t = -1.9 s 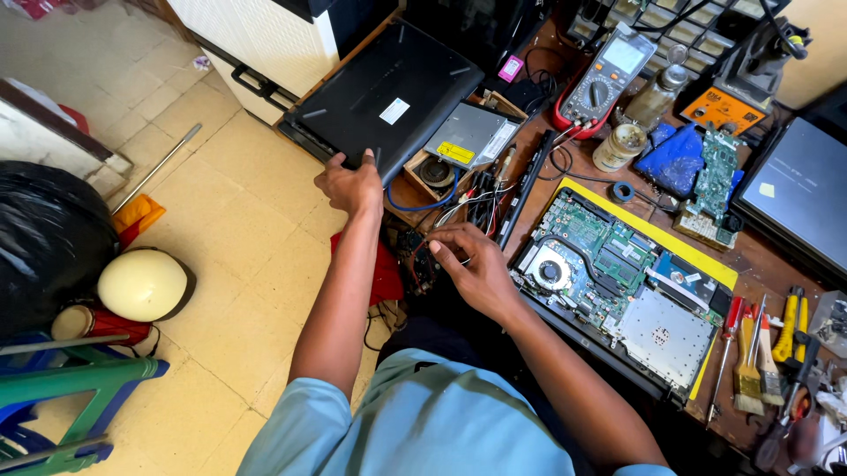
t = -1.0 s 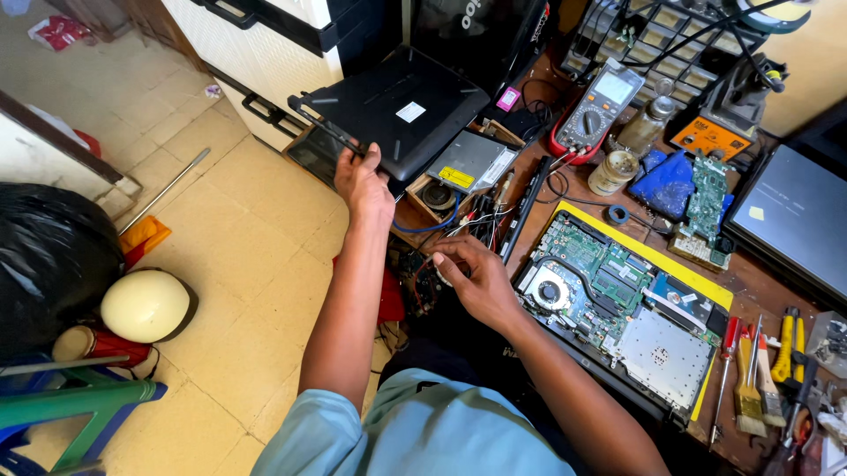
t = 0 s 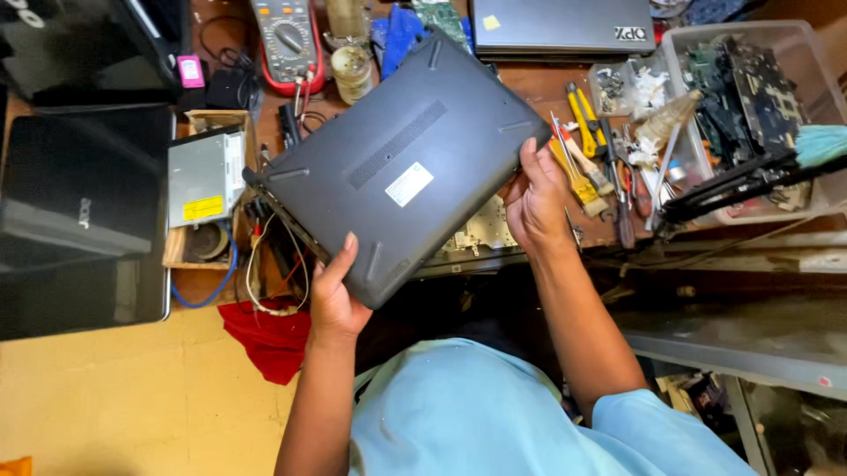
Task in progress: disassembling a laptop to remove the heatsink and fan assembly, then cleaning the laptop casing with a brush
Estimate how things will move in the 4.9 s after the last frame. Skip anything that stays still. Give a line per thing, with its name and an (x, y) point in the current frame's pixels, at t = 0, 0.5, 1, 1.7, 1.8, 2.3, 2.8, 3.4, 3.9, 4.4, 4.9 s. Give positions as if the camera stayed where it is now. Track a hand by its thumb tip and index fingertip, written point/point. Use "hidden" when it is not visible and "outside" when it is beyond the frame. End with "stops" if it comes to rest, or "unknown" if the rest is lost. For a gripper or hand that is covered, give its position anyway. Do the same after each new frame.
dark grey laptop bottom cover: (401, 168) (469, 156) (482, 143) (476, 123) (476, 126) (471, 140) (463, 148) (438, 144) (388, 139) (397, 143) (400, 138)
yellow paintbrush with red tip: (576, 177) (586, 194) (601, 190) (542, 238) (528, 242) (690, 165) (619, 189) (615, 179) (581, 206) (614, 174) (578, 197)
left hand: (353, 234)/(345, 211) (426, 215)/(422, 199) (464, 203)/(455, 179) (455, 179)/(450, 166) (453, 184)/(443, 171) (425, 204)/(412, 186) (419, 210)/(403, 191) (261, 196)/(334, 131) (410, 188)/(379, 165) (407, 191)/(380, 165) (419, 211)/(389, 170)
right hand: (533, 134)/(516, 131) (582, 213)/(596, 200) (607, 196)/(601, 195) (498, 252)/(513, 224) (484, 256)/(491, 233) (639, 146)/(659, 144) (568, 188)/(577, 181) (598, 168)/(594, 166) (539, 203)/(543, 200) (565, 166)/(572, 165) (537, 197)/(544, 194)

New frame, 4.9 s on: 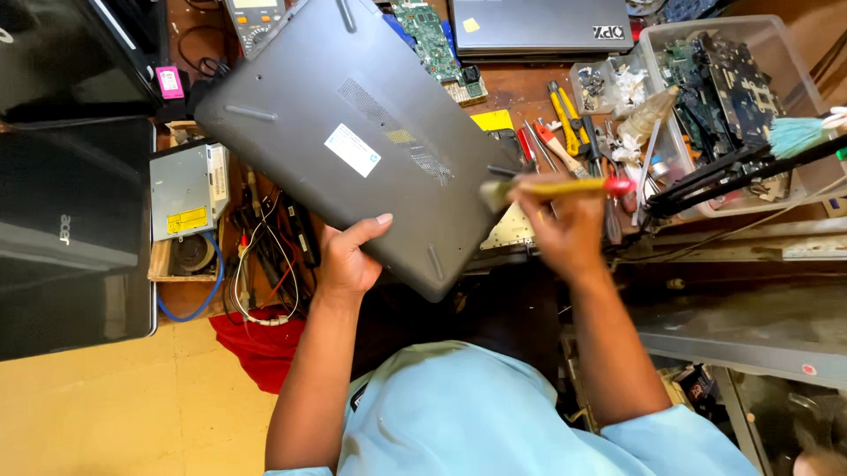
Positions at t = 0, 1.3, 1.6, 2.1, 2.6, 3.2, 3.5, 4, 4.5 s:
dark grey laptop bottom cover: (371, 141) (446, 193) (434, 210) (452, 218) (433, 219) (400, 193) (386, 144) (419, 151) (415, 142)
yellow paintbrush with red tip: (556, 189) (467, 214) (615, 98) (494, 139) (599, 51) (627, 85) (613, 130) (582, 156) (546, 195)
left hand: (395, 214)/(362, 174) (427, 286)/(425, 235) (409, 282)/(419, 243) (425, 283)/(431, 251) (407, 289)/(411, 242) (378, 272)/(373, 220) (400, 257)/(400, 232) (389, 200)/(436, 169) (425, 207)/(384, 168)
right hand: (514, 191)/(520, 189) (413, 219)/(424, 217) (554, 82)/(562, 79) (430, 149)/(438, 140) (544, 55)/(549, 80) (575, 89)/(565, 89) (583, 138)/(562, 132) (570, 162)/(564, 150) (532, 183)/(523, 177)

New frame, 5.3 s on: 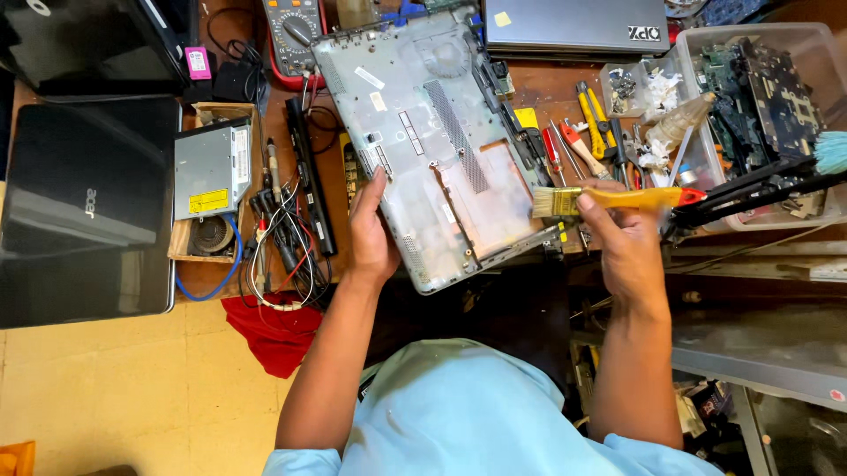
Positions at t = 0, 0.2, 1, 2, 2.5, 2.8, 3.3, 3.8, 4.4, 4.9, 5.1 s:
dark grey laptop bottom cover: (437, 148) (462, 165) (468, 141) (483, 154) (490, 154) (492, 156) (505, 164) (501, 172) (493, 184) (513, 191) (499, 197)
yellow paintbrush with red tip: (617, 200) (584, 202) (623, 205) (592, 224) (531, 272) (606, 233) (570, 235) (620, 203) (612, 180) (591, 217) (630, 169)
left hand: (383, 166)/(400, 169) (382, 166)/(418, 158) (384, 194)/(420, 169) (395, 190)/(433, 170) (394, 185)/(435, 164) (392, 190)/(430, 172) (409, 193)/(450, 177) (409, 210)/(444, 191) (423, 209)/(439, 186) (426, 215)/(447, 200) (429, 210)/(440, 202)
right hand: (576, 200)/(574, 190) (556, 206)/(553, 199) (578, 188)/(577, 184) (536, 213)/(543, 201) (495, 266)/(484, 267) (567, 199)/(556, 203) (518, 232)/(526, 226) (568, 196)/(577, 203) (567, 177)/(579, 183) (533, 202)/(549, 204) (568, 164)/(579, 171)

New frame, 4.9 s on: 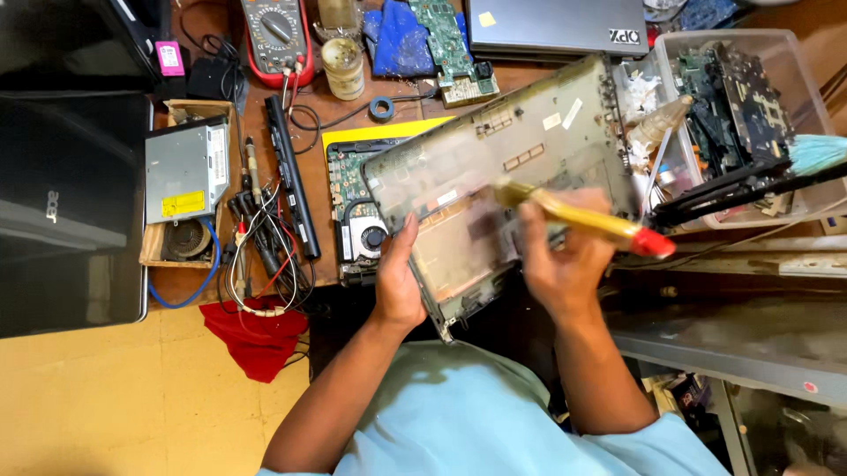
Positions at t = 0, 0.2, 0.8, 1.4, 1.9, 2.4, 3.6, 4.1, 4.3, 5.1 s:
dark grey laptop bottom cover: (503, 192) (489, 198) (519, 212) (529, 212) (530, 211) (529, 236) (519, 251) (514, 252) (512, 244) (517, 245)
yellow paintbrush with red tip: (582, 218) (619, 170) (478, 213) (489, 211) (471, 207) (474, 260) (458, 203) (443, 232) (441, 233) (445, 219)
left hand: (416, 217)/(436, 201) (418, 212)/(429, 203) (459, 250)/(453, 214) (463, 250)/(460, 205) (457, 251)/(451, 213) (449, 250)/(447, 206) (423, 269)/(426, 210) (429, 272)/(434, 213) (421, 267)/(426, 217) (422, 263)/(425, 212)
right hand: (524, 203)/(541, 206) (558, 165)/(569, 172) (437, 223)/(438, 209) (444, 217)/(455, 205) (441, 214)/(442, 207) (437, 251)/(427, 254) (430, 207)/(433, 203) (419, 232)/(417, 228) (433, 230)/(429, 239) (436, 219)/(433, 220)

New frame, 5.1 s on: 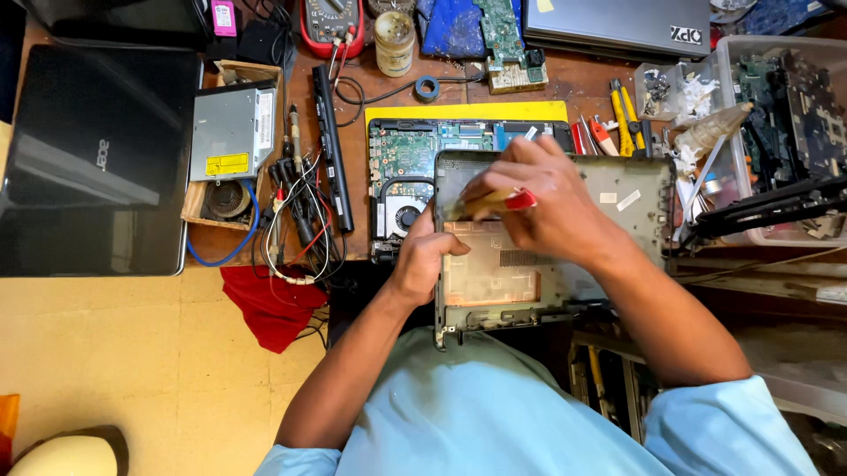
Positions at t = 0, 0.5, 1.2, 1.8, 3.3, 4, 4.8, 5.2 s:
dark grey laptop bottom cover: (553, 238) (548, 233) (549, 224) (542, 222) (542, 203) (524, 202) (513, 191) (521, 186)
yellow paintbrush with red tip: (490, 202) (587, 169) (517, 185) (525, 182) (603, 168) (589, 154) (586, 175) (713, 185)
left hand: (455, 247)/(462, 196) (464, 253)/(466, 202) (471, 255)/(474, 203) (462, 254)/(462, 204) (447, 238)/(434, 206) (435, 208)/(445, 213) (419, 192)/(427, 196) (421, 152)/(439, 169)
right hand: (480, 202)/(477, 203) (522, 159)/(529, 154) (490, 171)/(491, 161) (507, 164)/(504, 159) (560, 140)/(573, 128) (527, 155)/(539, 152) (532, 164)/(544, 153) (691, 156)/(688, 156)

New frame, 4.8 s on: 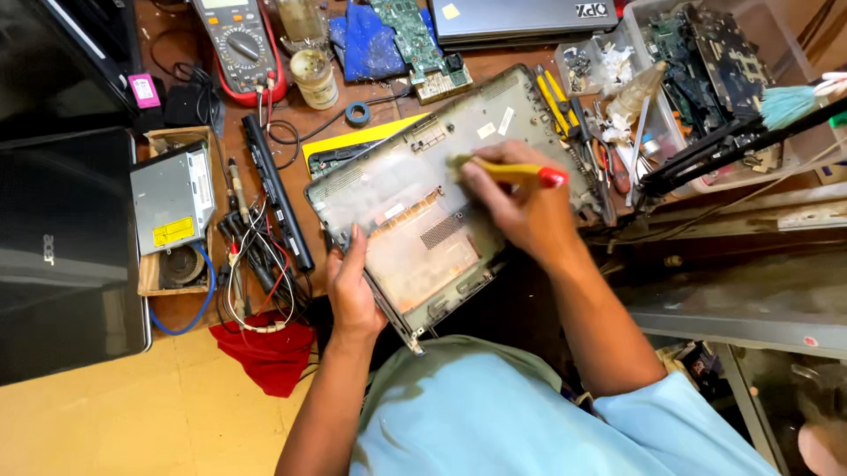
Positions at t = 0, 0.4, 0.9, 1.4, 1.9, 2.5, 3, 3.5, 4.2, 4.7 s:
dark grey laptop bottom cover: (447, 201) (454, 194) (475, 180) (493, 211) (519, 227) (525, 226) (530, 216) (523, 233) (502, 239) (505, 235)
yellow paintbrush with red tip: (510, 172) (638, 153) (653, 168) (669, 220) (689, 275) (687, 311) (642, 278) (698, 293) (647, 283) (660, 276)
left hand: (356, 222)/(367, 223) (341, 186)/(367, 197) (362, 239)/(418, 193) (422, 278)/(445, 239) (446, 288)/(480, 221) (466, 330)/(493, 265) (497, 330)/(526, 259) (494, 341)/(517, 279) (482, 344)/(504, 284) (480, 350)/(500, 288)
right hand: (456, 173)/(466, 159) (610, 129)/(609, 130) (637, 143)/(633, 145) (647, 192)/(650, 193) (668, 242)/(677, 238) (636, 283)/(657, 271) (618, 271)/(621, 271) (651, 275)/(655, 270) (601, 273)/(604, 264) (624, 263)/(622, 267)

